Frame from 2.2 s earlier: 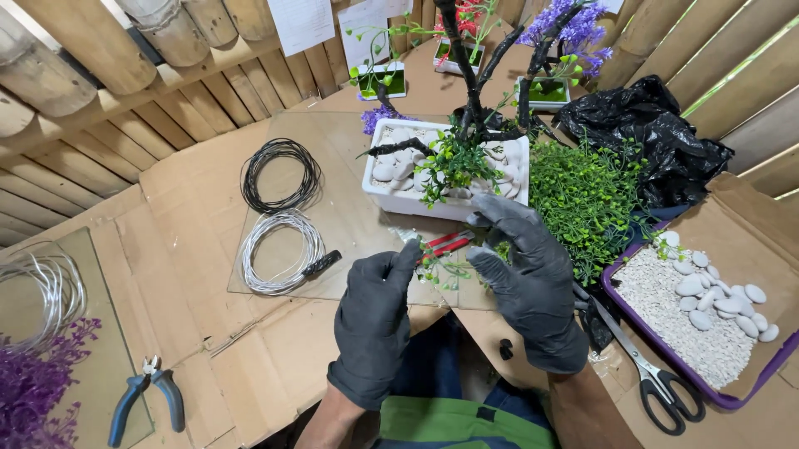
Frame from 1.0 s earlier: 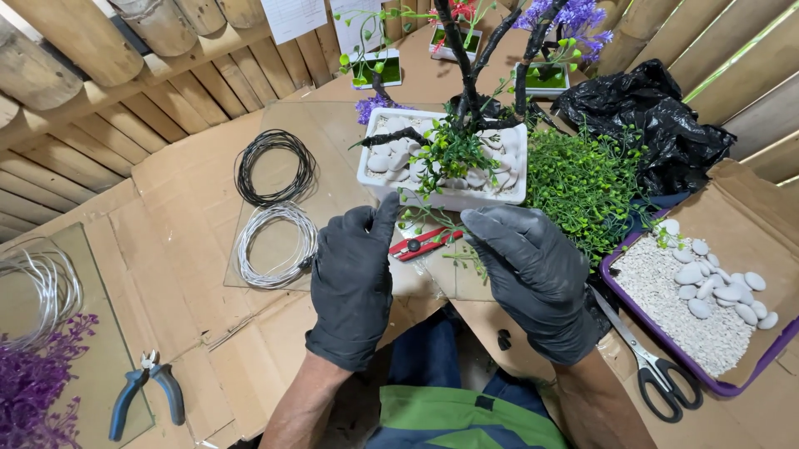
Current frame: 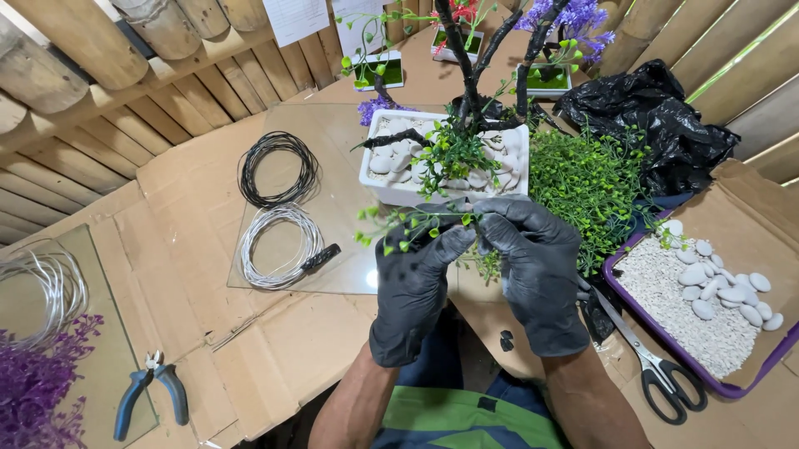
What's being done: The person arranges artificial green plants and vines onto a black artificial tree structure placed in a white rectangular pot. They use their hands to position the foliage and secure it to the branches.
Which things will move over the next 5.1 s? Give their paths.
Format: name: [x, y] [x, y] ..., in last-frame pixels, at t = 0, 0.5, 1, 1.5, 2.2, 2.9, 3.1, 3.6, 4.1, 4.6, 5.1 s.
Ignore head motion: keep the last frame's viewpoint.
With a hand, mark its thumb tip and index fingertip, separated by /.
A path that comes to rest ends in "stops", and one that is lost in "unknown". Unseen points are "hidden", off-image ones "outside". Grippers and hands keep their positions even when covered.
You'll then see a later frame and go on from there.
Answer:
green artificial sprig with round leaves: [406, 227] [405, 218] [429, 190] outside [523, 30] outside outside outside outside [445, 35] [452, 1]
left hand: [465, 225]/[459, 202] [443, 208]/[417, 185] [455, 176]/[436, 163] [455, 114]/[443, 83] [448, 68]/[435, 42] [449, 55]/[441, 33] [447, 52]/[442, 33] [446, 51]/[440, 32] [446, 59]/[439, 32] [451, 54]/[443, 24] [450, 53]/[439, 25]
right hand: [481, 211]/[484, 203] [464, 193]/[473, 179] [473, 171]/[468, 160] [490, 77]/[503, 74] [486, 54]/[496, 42] [474, 47]/[491, 33] [476, 45]/[489, 30] [478, 49]/[489, 26] [459, 29]/[462, 15] [463, 31]/[458, 14] [464, 37]/[465, 29]

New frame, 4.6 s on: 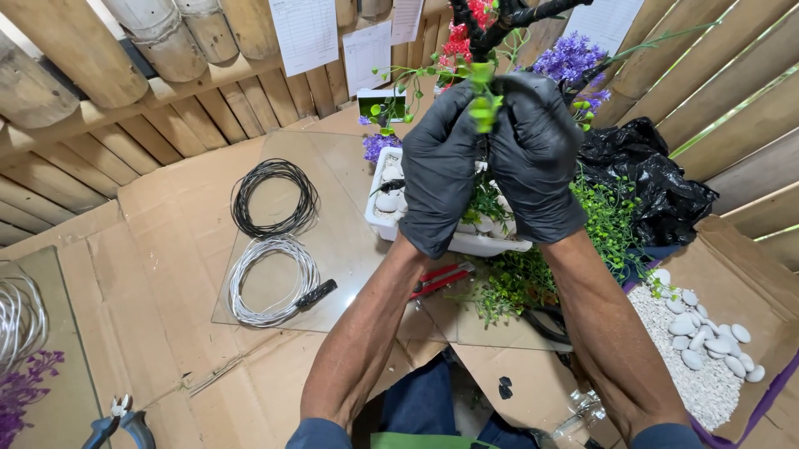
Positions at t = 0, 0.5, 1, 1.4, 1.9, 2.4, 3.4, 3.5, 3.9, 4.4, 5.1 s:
green artificial sprig with round leaves: [483, 97] [491, 65] [499, 61] [489, 106] [491, 108] [502, 123] stops
left hand: [483, 113]/[474, 82] [478, 110]/[468, 82] [482, 109]/[473, 82] [490, 116]/[478, 100] [475, 116]/[459, 98] [411, 256]/[410, 234] [394, 310]/[390, 292] [394, 311]/[391, 293] [388, 313]/[387, 293] stops
right hand: [499, 94]/[496, 78] [495, 97]/[498, 91] [491, 103]/[492, 95] [473, 100]/[488, 81] [511, 110]/[519, 93] [596, 235]/[605, 221] [542, 296]/[549, 299] [544, 298]/[556, 294] [561, 307]/[566, 302] [598, 309]/[591, 304] [595, 285]/[597, 280]

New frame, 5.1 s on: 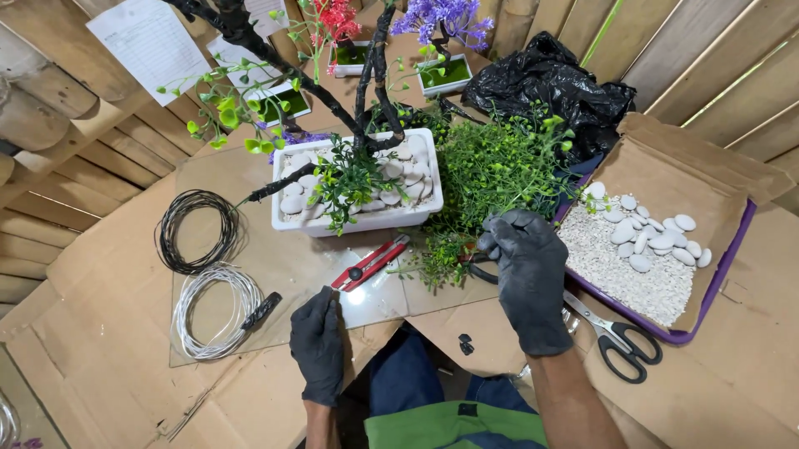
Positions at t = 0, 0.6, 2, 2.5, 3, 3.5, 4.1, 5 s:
green artificial sprig with round leaves: [544, 160] [473, 225] [440, 215] [403, 166] [371, 163] [391, 82] outside outside
left hand: [331, 310]/[326, 293] [455, 264]/[445, 236] [427, 244]/[428, 232] [379, 202]/[376, 195] [361, 195]/[356, 197] [304, 176]/[308, 151] [204, 53]/[141, 3] [235, 27]/outside
right hand: [498, 225]/[500, 219] [465, 263]/[470, 258] [417, 272]/[425, 268] [367, 246]/[373, 230] [346, 229]/[351, 213] [351, 153]/[363, 153] [279, 5]/[290, 8] [283, 1]/outside

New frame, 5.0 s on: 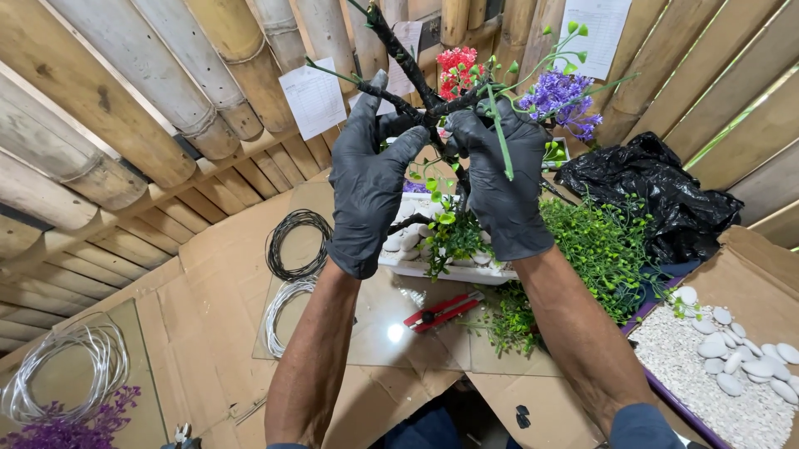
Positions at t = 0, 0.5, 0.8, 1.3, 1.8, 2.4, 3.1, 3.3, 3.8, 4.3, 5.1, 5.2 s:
green artificial sprig with round leaves: [543, 69] [548, 68] [547, 77] [540, 99] [538, 95] [531, 120] [532, 121] [526, 120] [526, 123] [522, 130] stops
left hand: [421, 128]/[382, 75] [425, 131]/[390, 78] [433, 128]/[389, 87] [433, 125]/[392, 81] [431, 122]/[399, 78] [429, 123]/[392, 84] [433, 123]/[404, 89] [434, 128]/[403, 92] [432, 123]/[390, 86] [365, 194]/[323, 141] [367, 365]/[364, 352] [369, 365]/[365, 351]
right hand: [461, 115]/[462, 106] [458, 112]/[463, 112] [458, 120]/[460, 118] [451, 129]/[451, 124] [454, 125]/[450, 117] [457, 125]/[450, 117] [455, 125]/[446, 116] [460, 126]/[448, 116] [473, 135]/[457, 124] [499, 194]/[510, 170] [540, 369]/[541, 368] [536, 371]/[539, 366]

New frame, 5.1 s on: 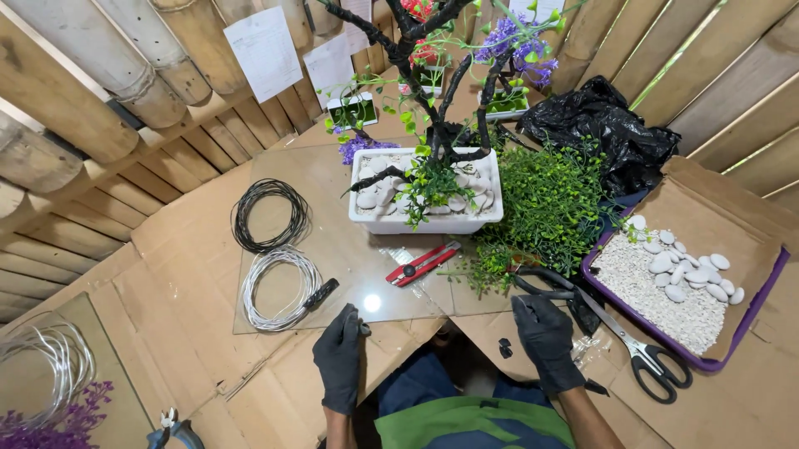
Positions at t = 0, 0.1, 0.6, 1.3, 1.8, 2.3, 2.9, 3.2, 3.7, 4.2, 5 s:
green artificial sprig with round leaves: hidden hidden hidden hidden hidden hidden [581, 163] [584, 153] [574, 179] [474, 266] [440, 261]
left hand: [355, 319]/[350, 308] [357, 318]/[351, 307] [359, 318]/[353, 306] [357, 318]/[355, 306] [364, 320]/[358, 307] [364, 318]/[359, 308] [368, 317]/[362, 306] [364, 321]/[361, 309] [361, 322]/[356, 311] [465, 309]/[439, 269] [411, 276]/[405, 259]
right hand: [518, 301]/[519, 299] [514, 303]/[517, 298] [511, 304]/[514, 301] [509, 308]/[514, 298] [519, 303]/[520, 299] [580, 208]/[580, 199] [557, 196]/[557, 211] [589, 173]/[581, 178] [599, 195]/[597, 188] [503, 271]/[508, 262] [496, 266]/[491, 244]

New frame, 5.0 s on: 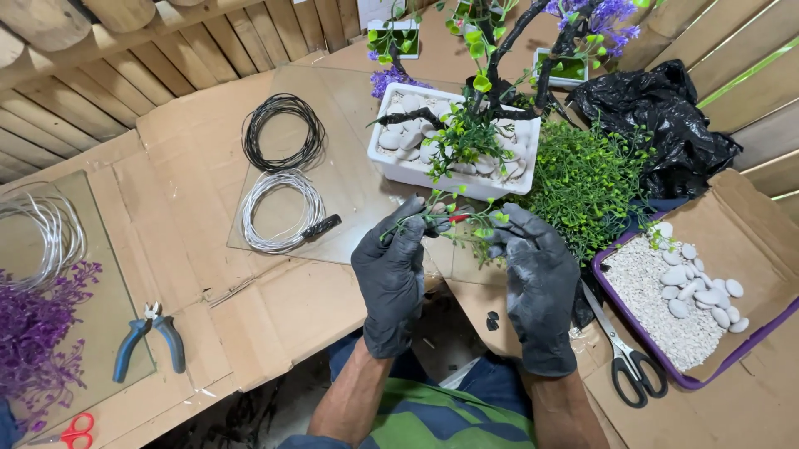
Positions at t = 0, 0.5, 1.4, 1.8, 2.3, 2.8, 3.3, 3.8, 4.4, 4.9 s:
green artificial sprig with round leaves: [452, 217] [464, 220] [489, 212] [481, 215] [474, 229] [475, 229] [339, 157] [326, 152] outside outside
left hand: [418, 226]/[415, 206] [443, 225]/[438, 204] [449, 235]/[442, 211] [439, 254]/[429, 218] [436, 256]/[437, 235] [452, 263]/[452, 250] [402, 192]/[405, 176] [399, 188]/[397, 169] [351, 67]/[346, 53] outside
right hand: [510, 236]/[510, 211] [508, 225]/[508, 215] [532, 222]/[537, 209] [518, 227]/[520, 213] [502, 236]/[506, 217] [495, 242]/[510, 206] [509, 256]/[528, 219] [515, 274]/[527, 254] [518, 284]/[527, 268] [517, 284]/[525, 272]

